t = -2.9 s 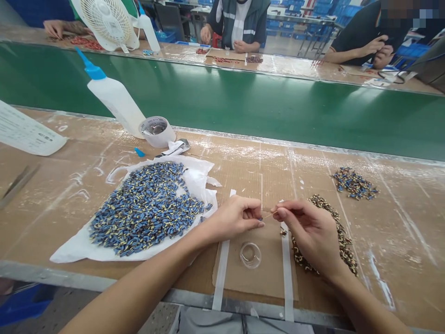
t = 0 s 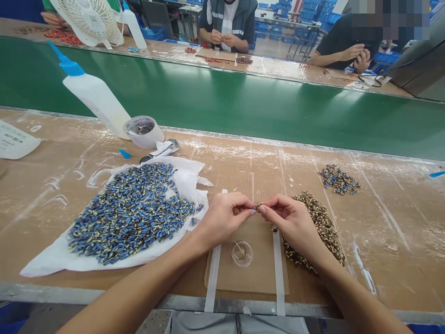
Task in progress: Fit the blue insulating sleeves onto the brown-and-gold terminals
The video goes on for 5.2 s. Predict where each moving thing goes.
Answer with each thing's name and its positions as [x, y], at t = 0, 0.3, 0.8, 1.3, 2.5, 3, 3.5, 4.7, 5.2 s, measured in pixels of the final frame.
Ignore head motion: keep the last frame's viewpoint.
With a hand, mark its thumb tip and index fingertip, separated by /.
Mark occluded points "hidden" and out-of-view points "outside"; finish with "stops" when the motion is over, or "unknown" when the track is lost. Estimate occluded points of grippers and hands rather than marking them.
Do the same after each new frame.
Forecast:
blue insulating sleeve: [254, 210] [253, 209] [251, 215] [250, 217] [253, 213] [338, 181] hidden hidden hidden
brown-and-gold terminal: [259, 207] [257, 206] [254, 212] [252, 214] [256, 211] [340, 179] hidden hidden hidden
left hand: [254, 210]/[257, 212] [251, 208]/[251, 212] [246, 213]/[246, 220] [245, 218]/[244, 225] [249, 217]/[250, 225] [172, 196]/[166, 194] [174, 195]/[169, 196] unknown
right hand: [261, 209]/[261, 212] [259, 210]/[259, 214] [257, 215]/[258, 221] [255, 218]/[260, 226] [258, 213]/[261, 219] [342, 176]/[343, 179] [345, 171]/[339, 174] [316, 166]/[309, 174] [317, 165]/[311, 172]

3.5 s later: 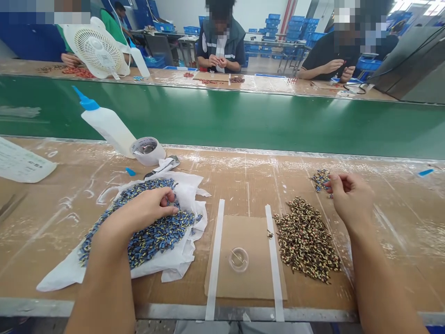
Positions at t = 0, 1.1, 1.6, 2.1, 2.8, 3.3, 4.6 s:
thin wooden toothpick: [236, 257] [236, 257] [236, 257] [236, 257] [236, 257] [233, 256] [256, 212]
blue insulating sleeve: [174, 204] hidden hidden [216, 197] [235, 210] [242, 214] [248, 222]
right hand: [331, 176]/[327, 179] [303, 173]/[298, 180] [305, 172]/[300, 178] [297, 180]/[293, 187] [285, 194]/[281, 201] [236, 256]/[234, 252] [267, 208]/[267, 208]

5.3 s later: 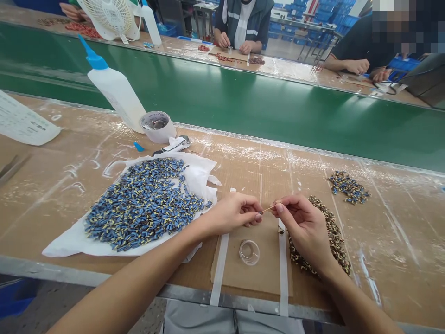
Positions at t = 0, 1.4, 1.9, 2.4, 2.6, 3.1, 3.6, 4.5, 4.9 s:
thin wooden toothpick: [269, 208] [249, 248] stops
blue insulating sleeve: [261, 214] [258, 211] [259, 211] [262, 212] [263, 210] [261, 209] [260, 209] [259, 213] [261, 205]
brown-and-gold terminal: [281, 231] [277, 231] [273, 220] [267, 209] [268, 208] [264, 207] [265, 207] [262, 211] [265, 202]
left hand: [263, 218]/[264, 220] [259, 214]/[262, 214] [261, 215]/[262, 215] [265, 216]/[267, 217] [265, 216]/[266, 216] [262, 212]/[264, 213] [258, 207]/[260, 212] [254, 212]/[254, 218] [258, 206]/[261, 209]
right hand: [278, 208]/[277, 208] [280, 232]/[280, 238] [276, 222]/[274, 222] [272, 213]/[268, 211] [271, 212]/[270, 211] [267, 212]/[265, 211] [268, 211]/[267, 214] [263, 215]/[266, 220] [267, 206]/[266, 208]

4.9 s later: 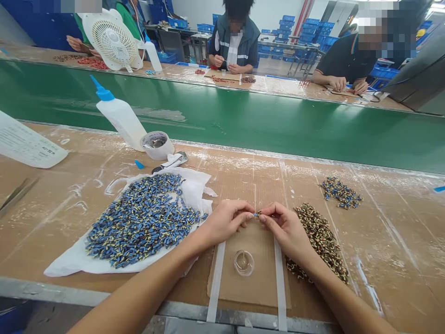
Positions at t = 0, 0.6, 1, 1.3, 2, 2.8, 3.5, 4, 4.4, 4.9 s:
thin wooden toothpick: [243, 259] [243, 259] [243, 259] [243, 259] [243, 259] [243, 259] [243, 259] [249, 260] [255, 250] [262, 218]
blue insulating sleeve: [255, 215] [255, 220] [255, 222] [254, 219] [350, 188] hidden hidden hidden hidden hidden
brown-and-gold terminal: [259, 212] [257, 217] [257, 219] [257, 218] [353, 186] hidden hidden hidden hidden hidden
blue insulating sleeve: hidden hidden hidden hidden hidden [223, 188] [251, 218] [250, 215] [252, 222] [254, 224]
left hand: [252, 216]/[255, 219] [253, 222]/[248, 233] [250, 225]/[250, 234] [252, 222]/[255, 231] [179, 196]/[178, 195] [224, 190]/[222, 196] [251, 220]/[253, 221] [252, 217]/[250, 215] [254, 226]/[254, 224] [255, 229]/[256, 229]
right hand: [260, 216]/[260, 218] [259, 219]/[260, 225] [257, 222]/[262, 230] [256, 219]/[259, 228] [348, 186]/[344, 190] [325, 188]/[323, 191] [246, 256]/[245, 251] [249, 254]/[249, 260] [258, 239]/[257, 243] [271, 220]/[269, 215]

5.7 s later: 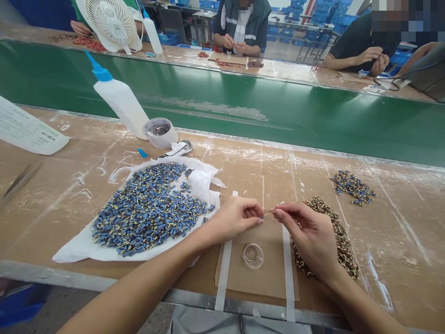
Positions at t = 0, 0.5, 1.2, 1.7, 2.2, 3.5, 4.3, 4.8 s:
thin wooden toothpick: [269, 212] [270, 213] [250, 250] stops
brown-and-gold terminal: hidden hidden hidden [310, 199] [273, 208] [267, 220] [272, 210] [266, 215]
left hand: [264, 222]/[265, 222] [264, 222]/[265, 222] [262, 217]/[263, 218] [261, 218]/[262, 218] [262, 213]/[265, 214] [260, 220]/[257, 228] [262, 216]/[266, 213] [260, 217]/[254, 229]
right hand: [278, 214]/[275, 213] [282, 215]/[279, 215] [313, 196]/[310, 196] [312, 199]/[312, 202] [275, 211]/[272, 210] [269, 224]/[274, 232] [275, 214]/[276, 218] [269, 217]/[274, 223]

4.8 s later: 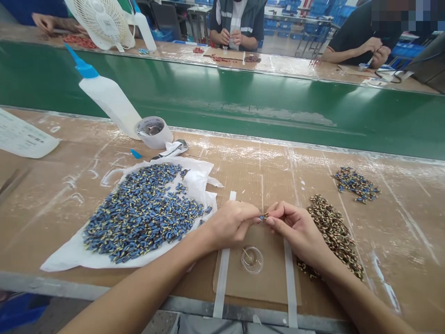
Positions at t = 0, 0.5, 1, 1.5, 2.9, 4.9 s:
blue insulating sleeve: [261, 218] [261, 219] [261, 214] [261, 212] [354, 183] hidden
brown-and-gold terminal: [265, 216] [264, 217] [265, 211] [265, 210] [356, 181] hidden
left hand: [258, 218]/[252, 230] [252, 222]/[255, 230] [253, 215]/[254, 225] [256, 214]/[253, 225] [177, 176]/[173, 177] [210, 154]/[206, 160]
right hand: [268, 218]/[273, 224] [264, 221]/[271, 229] [268, 213]/[267, 216] [268, 212]/[268, 216] [355, 178]/[357, 179] [351, 168]/[344, 164]

